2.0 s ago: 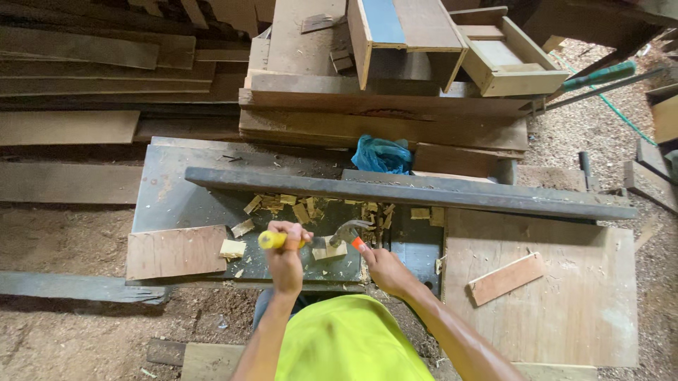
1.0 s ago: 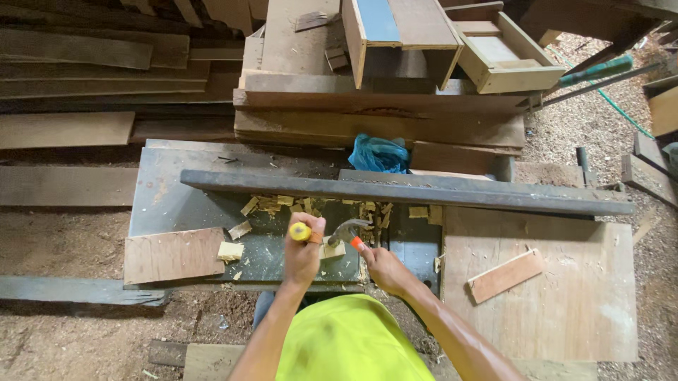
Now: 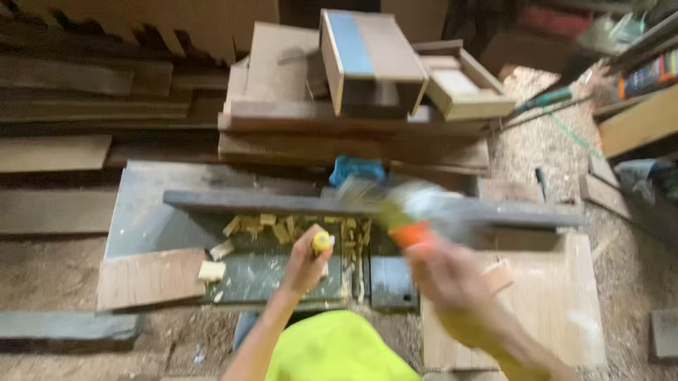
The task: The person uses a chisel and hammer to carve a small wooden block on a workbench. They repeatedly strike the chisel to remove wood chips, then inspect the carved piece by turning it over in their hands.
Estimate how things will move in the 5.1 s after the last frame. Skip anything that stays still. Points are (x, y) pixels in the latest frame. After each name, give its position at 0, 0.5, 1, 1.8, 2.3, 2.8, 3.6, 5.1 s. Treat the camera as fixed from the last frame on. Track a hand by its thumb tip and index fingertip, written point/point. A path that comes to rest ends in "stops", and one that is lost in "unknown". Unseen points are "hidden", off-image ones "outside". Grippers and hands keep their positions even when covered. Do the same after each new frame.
yellow-handled chisel: (321, 247) (324, 248) (309, 242) (290, 262) (305, 260) (279, 254) (333, 245) (333, 245)
claw hammer with orange and black handle: (415, 239) (362, 240) (354, 262) (366, 269) (381, 271) stops
small pale wooden block: (323, 269) (323, 269) (323, 269) (323, 269) (326, 304) (375, 221) (406, 228) (442, 244)
left hand: (338, 243)/(328, 248) (335, 246)/(328, 245) (332, 247)/(325, 252) (313, 251)/(304, 262) (326, 267)/(320, 259) (310, 255)/(307, 238) (334, 248)/(337, 242) (344, 278)/(323, 229)
right hand: (416, 259)/(425, 288) (380, 247)/(384, 244) (377, 271)/(379, 269) (360, 268)/(370, 278) (334, 313)/(338, 297) (368, 238)/(367, 229) (353, 265)/(348, 246) (354, 284)/(364, 248)

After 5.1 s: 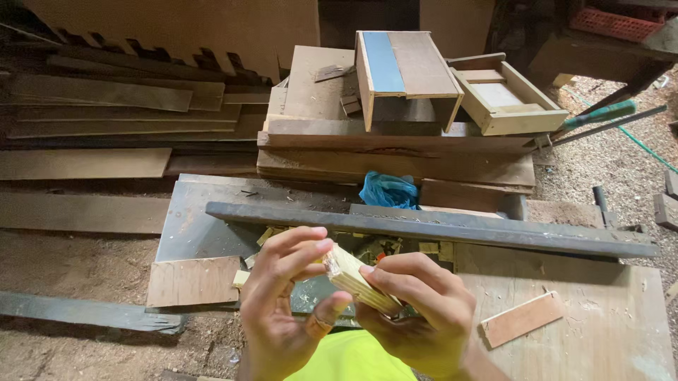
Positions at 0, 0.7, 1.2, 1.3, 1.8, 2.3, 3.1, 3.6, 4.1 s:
yellow-handled chisel: (339, 261) (339, 261) (339, 261) (339, 261) (339, 261) (337, 250) (335, 241) (364, 229) (341, 237)
small pale wooden block: (360, 280) (363, 287) (352, 302) (350, 304) (340, 297) (334, 287) (293, 271) (334, 269) (328, 272)
left hand: (345, 295)/(327, 245) (336, 273)/(336, 244) (319, 284)/(329, 261) (319, 289)/(328, 265) (359, 354)/(345, 269) (360, 314)/(334, 253) (321, 302)/(298, 241) (347, 286)/(335, 253) (343, 283)/(332, 256)
right hand: (360, 301)/(369, 265) (358, 291)/(366, 264) (361, 308)/(358, 286) (360, 309)/(355, 290) (358, 293)/(350, 247) (356, 262)/(346, 233) (331, 250)/(337, 240) (367, 214)/(379, 201) (336, 233)/(347, 218)

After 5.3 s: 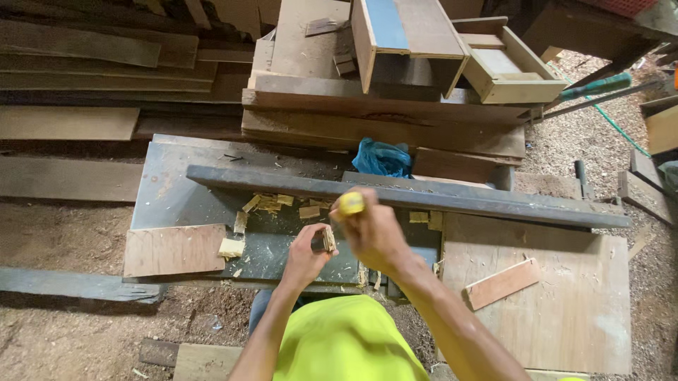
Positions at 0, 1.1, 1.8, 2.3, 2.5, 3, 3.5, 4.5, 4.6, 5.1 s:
yellow-handled chisel: (343, 213) (335, 210) (402, 167) (418, 177) (411, 181) (409, 180) (432, 195) (414, 202) (415, 202) (410, 213)
small pale wooden block: (327, 240) (296, 205) (277, 181) (291, 180) (314, 194) (333, 197) (302, 186) (295, 186) (297, 184) (297, 190)
left hand: (336, 253)/(325, 228) (320, 213)/(305, 180) (289, 173)/(293, 168) (302, 171)/(305, 175) (327, 189)/(320, 193) (346, 191)/(341, 184) (325, 178)/(313, 179) (323, 188)/(311, 178) (323, 191)/(308, 175) (323, 201)/(306, 178)
right hand: (337, 214)/(347, 201) (385, 231)/(380, 212) (406, 207)/(408, 197) (450, 204)/(421, 155) (452, 213)/(422, 160) (443, 214)/(419, 166) (461, 230)/(434, 174) (450, 234)/(434, 192) (441, 230)/(443, 208) (443, 242)/(419, 219)

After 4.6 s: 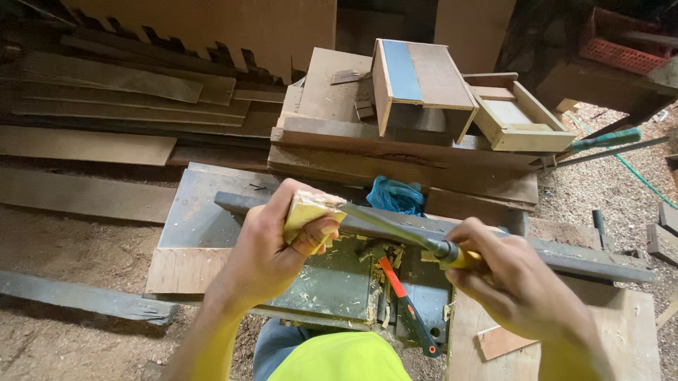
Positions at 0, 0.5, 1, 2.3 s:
yellow-handled chisel: (422, 241) (416, 251) (405, 263) (376, 277)
small pale wooden block: (312, 218) (312, 223) (318, 221) (305, 234)
left hand: (334, 226)/(323, 211) (335, 235)/(321, 213) (333, 237)/(306, 233) (325, 244)/(302, 226)
right hand: (446, 270)/(449, 249) (447, 282)/(425, 258) (433, 294)/(408, 272) (396, 314)/(380, 289)

